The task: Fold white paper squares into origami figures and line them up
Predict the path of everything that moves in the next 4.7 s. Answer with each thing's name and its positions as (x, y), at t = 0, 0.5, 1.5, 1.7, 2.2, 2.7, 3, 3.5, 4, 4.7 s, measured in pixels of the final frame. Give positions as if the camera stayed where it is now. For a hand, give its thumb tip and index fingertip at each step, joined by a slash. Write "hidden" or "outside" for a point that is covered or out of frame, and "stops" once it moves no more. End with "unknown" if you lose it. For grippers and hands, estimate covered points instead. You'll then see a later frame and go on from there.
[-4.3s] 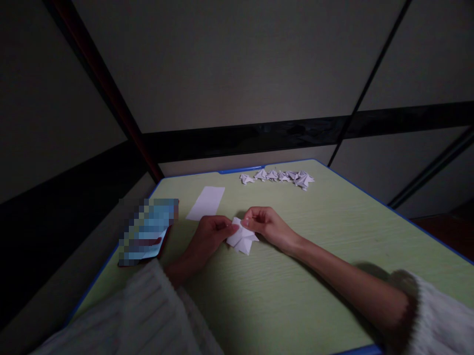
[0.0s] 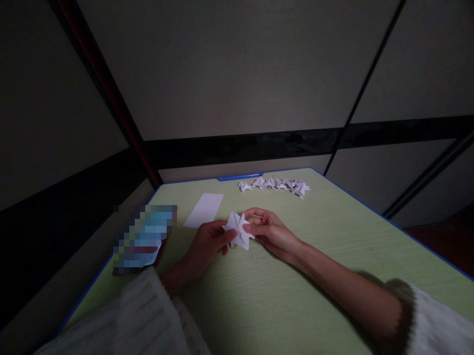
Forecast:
folded white origami paper: (238, 230) (238, 232) (241, 226) (241, 227) (241, 227) (238, 223) (239, 219) (239, 225) (238, 220) (236, 230)
left hand: (240, 232)/(236, 238) (240, 234)/(237, 237) (238, 230)/(234, 235) (239, 231)/(233, 236) (238, 231)/(233, 236) (234, 226)/(231, 231) (231, 223)/(232, 220) (234, 227)/(231, 233) (224, 217)/(227, 215) unknown
right hand: (243, 227)/(244, 218) (244, 230)/(246, 223) (246, 221)/(248, 219) (246, 221)/(248, 220) (246, 223)/(249, 220) (245, 222)/(248, 222) (247, 221)/(249, 219) (246, 220)/(246, 223) (250, 225)/(250, 232) (243, 246)/(249, 249)

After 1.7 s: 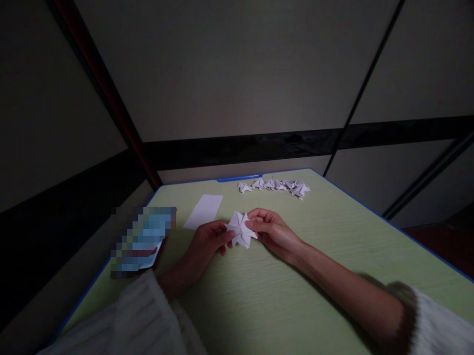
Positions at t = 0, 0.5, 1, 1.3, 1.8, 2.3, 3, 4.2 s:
folded white origami paper: (241, 229) (240, 229) (237, 225) (238, 221) (239, 227) (237, 222) (236, 233) (237, 239)
left hand: (238, 233)/(233, 238) (237, 233)/(232, 238) (233, 229)/(230, 233) (230, 225)/(231, 222) (234, 229)/(231, 235) (224, 219)/(226, 217) unknown
right hand: (246, 223)/(248, 222) (245, 225)/(248, 222) (244, 225)/(247, 224) (246, 223)/(249, 221) (246, 222)/(246, 225) (250, 227)/(249, 234) (242, 249)/(249, 251) (245, 236)/(243, 235)

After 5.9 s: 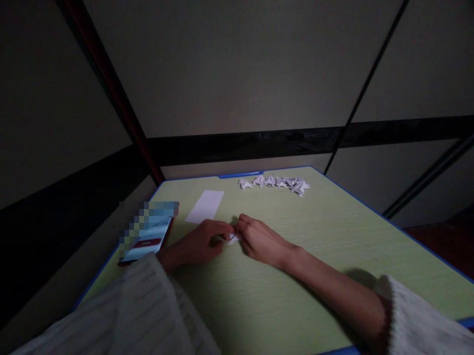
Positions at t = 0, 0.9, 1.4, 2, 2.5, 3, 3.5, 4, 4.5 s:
right hand: (242, 235)/(237, 237) (240, 233)/(245, 231) (248, 241)/(247, 238) (253, 245)/(245, 240) (253, 244)/(241, 232) (256, 240)/(235, 232) (263, 233)/(245, 240) (249, 253)/(244, 241) (248, 250)/(244, 242)

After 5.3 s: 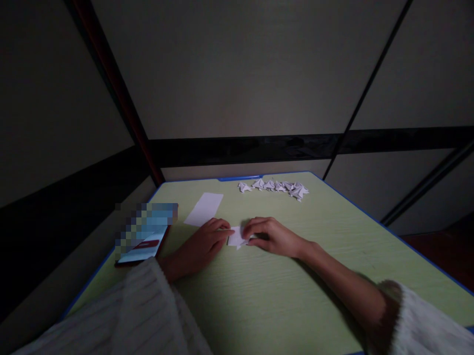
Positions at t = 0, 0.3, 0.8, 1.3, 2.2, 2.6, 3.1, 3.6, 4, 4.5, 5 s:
left hand: (225, 238)/(238, 237) (224, 235)/(233, 228) (229, 235)/(228, 233) (231, 232)/(233, 235) (234, 234)/(239, 236) (233, 234)/(239, 235) (233, 235)/(239, 224) (234, 233)/(240, 230) (231, 239)/(240, 233) (228, 248)/(242, 237) (233, 259)/(243, 238)
right hand: (248, 243)/(242, 244) (242, 238)/(241, 239) (236, 236)/(236, 232) (236, 236)/(239, 232) (237, 235)/(241, 232) (237, 234)/(239, 230) (238, 232)/(238, 229) (237, 234)/(238, 228) (242, 233)/(239, 227) (244, 233)/(240, 227) (242, 233)/(234, 226)

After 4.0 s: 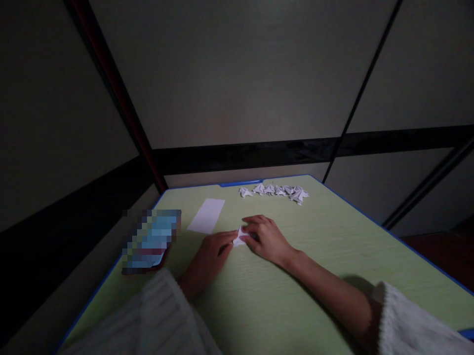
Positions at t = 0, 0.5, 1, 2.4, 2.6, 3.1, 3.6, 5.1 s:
left hand: (232, 244)/(241, 237) (229, 253)/(243, 242) (235, 263)/(244, 243) (238, 265)/(244, 253) (240, 265)/(245, 254) (239, 260)/(242, 253) (240, 261)/(245, 242) (240, 260)/(245, 241)
right hand: (242, 238)/(240, 232) (245, 237)/(240, 232) (242, 238)/(235, 231) (250, 238)/(251, 236) (250, 236)/(249, 236) (250, 237)/(246, 238) (244, 242)/(245, 244) (247, 244)/(247, 247)

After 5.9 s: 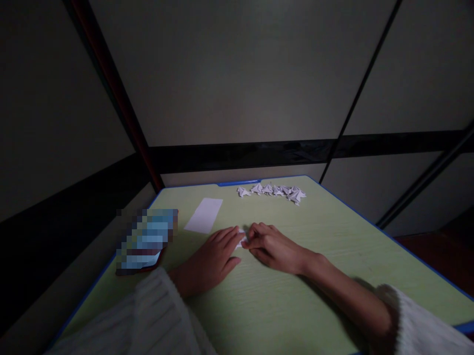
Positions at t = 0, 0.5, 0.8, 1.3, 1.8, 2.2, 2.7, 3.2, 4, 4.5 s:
left hand: (238, 260)/(246, 238) (238, 264)/(249, 244) (239, 263)/(249, 244) (239, 262)/(249, 246) (239, 261)/(247, 238) (238, 263)/(247, 240) (240, 264)/(245, 247) stops
right hand: (253, 250)/(245, 253) (255, 251)/(245, 240) (250, 259)/(242, 238) (249, 259)/(238, 234) (249, 266)/(241, 241) (251, 265)/(242, 242) (252, 266)/(249, 251) (259, 254)/(249, 247) (251, 264)/(246, 246) (248, 271)/(244, 247)

